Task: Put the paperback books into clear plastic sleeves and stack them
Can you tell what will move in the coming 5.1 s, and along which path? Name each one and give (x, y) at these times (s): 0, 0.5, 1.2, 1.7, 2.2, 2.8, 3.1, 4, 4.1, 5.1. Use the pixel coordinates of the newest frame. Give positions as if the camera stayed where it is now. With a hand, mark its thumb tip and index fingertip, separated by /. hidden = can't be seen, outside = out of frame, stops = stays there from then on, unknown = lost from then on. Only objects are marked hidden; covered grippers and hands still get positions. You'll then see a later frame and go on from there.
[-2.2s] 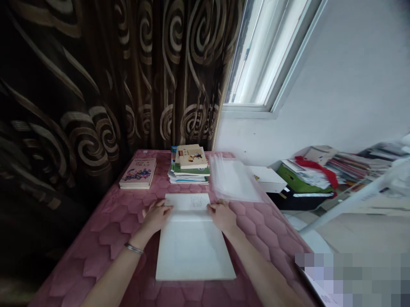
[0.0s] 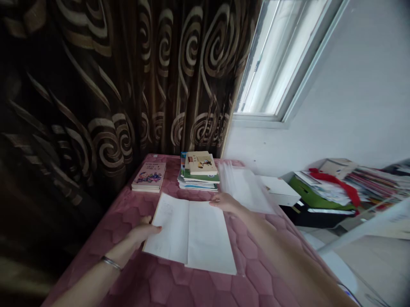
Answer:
beige illustrated paperback book: (190, 231) (188, 228) (198, 230) (214, 230) (213, 225) (212, 231) (211, 232) (211, 233) (212, 233) (197, 224)
clear plastic book sleeve: (192, 231) (189, 228) (200, 230) (215, 230) (214, 225) (214, 231) (213, 232) (213, 233) (213, 233) (198, 225)
left hand: (163, 230)/(161, 225) (163, 228)/(163, 222) (174, 207)/(185, 211) (202, 211)/(199, 200) (218, 222)/(211, 208) (227, 241)/(217, 218) (212, 232)/(202, 215) (192, 221)/(189, 213) (193, 218)/(186, 210) (225, 287)/(226, 249)
right hand: (211, 203)/(211, 204) (177, 244)/(175, 225) (192, 223)/(190, 211) (203, 223)/(195, 211) (216, 219)/(208, 207) (225, 214)/(223, 206) (225, 217)/(221, 209) (223, 218)/(219, 209) (223, 218)/(219, 209) (209, 220)/(210, 206)

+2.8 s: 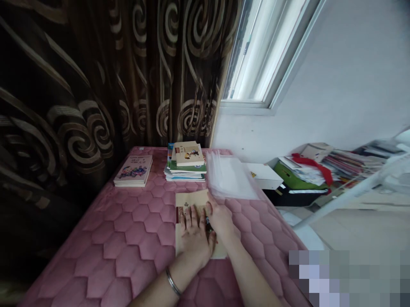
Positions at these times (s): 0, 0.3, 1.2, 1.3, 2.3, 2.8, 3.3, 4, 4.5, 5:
beige illustrated paperback book: (197, 222) (196, 222) (197, 224) (197, 224) (182, 217) stops
clear plastic book sleeve: (199, 222) (198, 222) (198, 224) (198, 224) (183, 217) stops
left hand: (211, 231)/(202, 209) (197, 223)/(188, 206) (177, 214)/(174, 206) (178, 211)/(171, 203) (208, 274)/(209, 239) (210, 276)/(209, 236) (211, 277)/(208, 235) (213, 272)/(208, 234) (207, 267)/(203, 233) (189, 239)/(189, 229)
right hand: (209, 204)/(209, 196) (210, 207)/(207, 199) (208, 208)/(205, 199) (208, 208)/(204, 199) (194, 212)/(196, 197) (195, 190)/(195, 184) (174, 214)/(173, 199) (164, 202)/(165, 190) (189, 195)/(188, 186) (196, 212)/(196, 209)

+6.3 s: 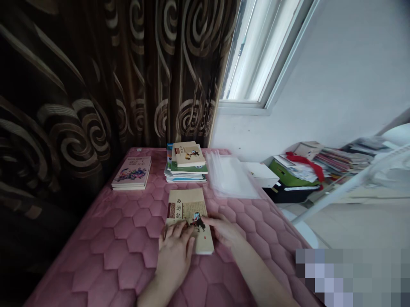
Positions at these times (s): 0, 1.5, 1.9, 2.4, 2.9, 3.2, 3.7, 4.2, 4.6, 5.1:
beige illustrated paperback book: (188, 219) (188, 227) (194, 226) stops
clear plastic book sleeve: (190, 219) (188, 227) (194, 226) (192, 227) (190, 221) (189, 197) (185, 186) stops
left hand: (188, 237)/(192, 225) (169, 213)/(168, 209) (167, 221)/(173, 205) (169, 221)/(179, 213) (160, 202)/(168, 210) (163, 205)/(167, 204) (164, 207)/(162, 197) (164, 208)/(165, 199) (164, 207)/(168, 202) (164, 207)/(168, 203)
right hand: (200, 218)/(199, 216) (200, 254)/(192, 247) (205, 250)/(195, 246) (211, 249)/(201, 248) (213, 227)/(206, 231) (203, 183)/(199, 186) (193, 167)/(191, 170) (200, 199)/(196, 199) (208, 254)/(199, 243) (207, 245)/(201, 249)

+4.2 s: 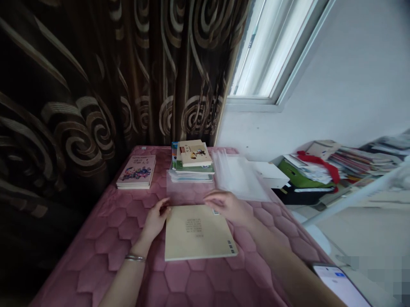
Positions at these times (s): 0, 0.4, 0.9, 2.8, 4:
left hand: (169, 208)/(170, 199) (169, 207)/(173, 203) (169, 208)/(173, 203) (170, 183)/(170, 184) (178, 204)/(174, 191)
right hand: (207, 202)/(203, 202) (216, 261)/(206, 247) (215, 251)/(208, 255) (179, 226)/(174, 213) (178, 225)/(175, 212)

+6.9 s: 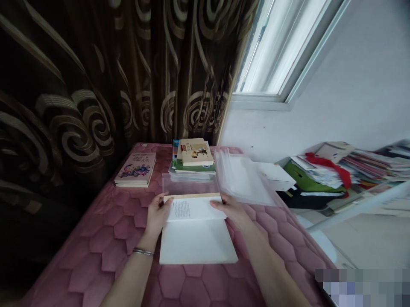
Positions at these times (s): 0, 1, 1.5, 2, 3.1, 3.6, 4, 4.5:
right hand: (210, 202)/(209, 200) (211, 200)/(210, 200) (212, 197)/(215, 206) (214, 201)/(215, 206) (214, 201)/(214, 205) (214, 201)/(217, 209) (214, 203)/(213, 204) (215, 202)/(214, 205)

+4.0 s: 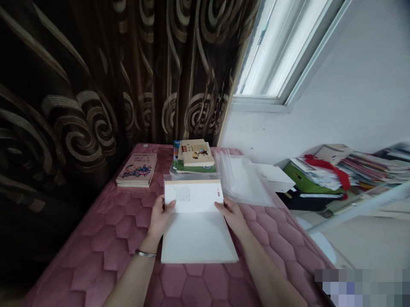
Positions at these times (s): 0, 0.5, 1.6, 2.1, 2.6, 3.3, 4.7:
beige illustrated paperback book: (195, 218) (195, 218) (195, 217) (196, 216) (196, 215) (198, 217) (192, 252)
clear plastic book sleeve: (192, 187) (193, 187) (193, 190) (194, 192) (194, 191) (196, 194) (190, 226)
left hand: (175, 201)/(171, 198) (176, 202)/(171, 197) (175, 202)/(171, 201) (174, 202)/(171, 200) (173, 200)/(171, 197) (183, 211)/(182, 200) (193, 260)/(194, 234)
right hand: (215, 203)/(214, 204) (216, 202)/(215, 205) (216, 201)/(220, 210) (216, 200)/(221, 209) (216, 199)/(221, 208) (215, 198)/(222, 208) (210, 223)/(209, 217)

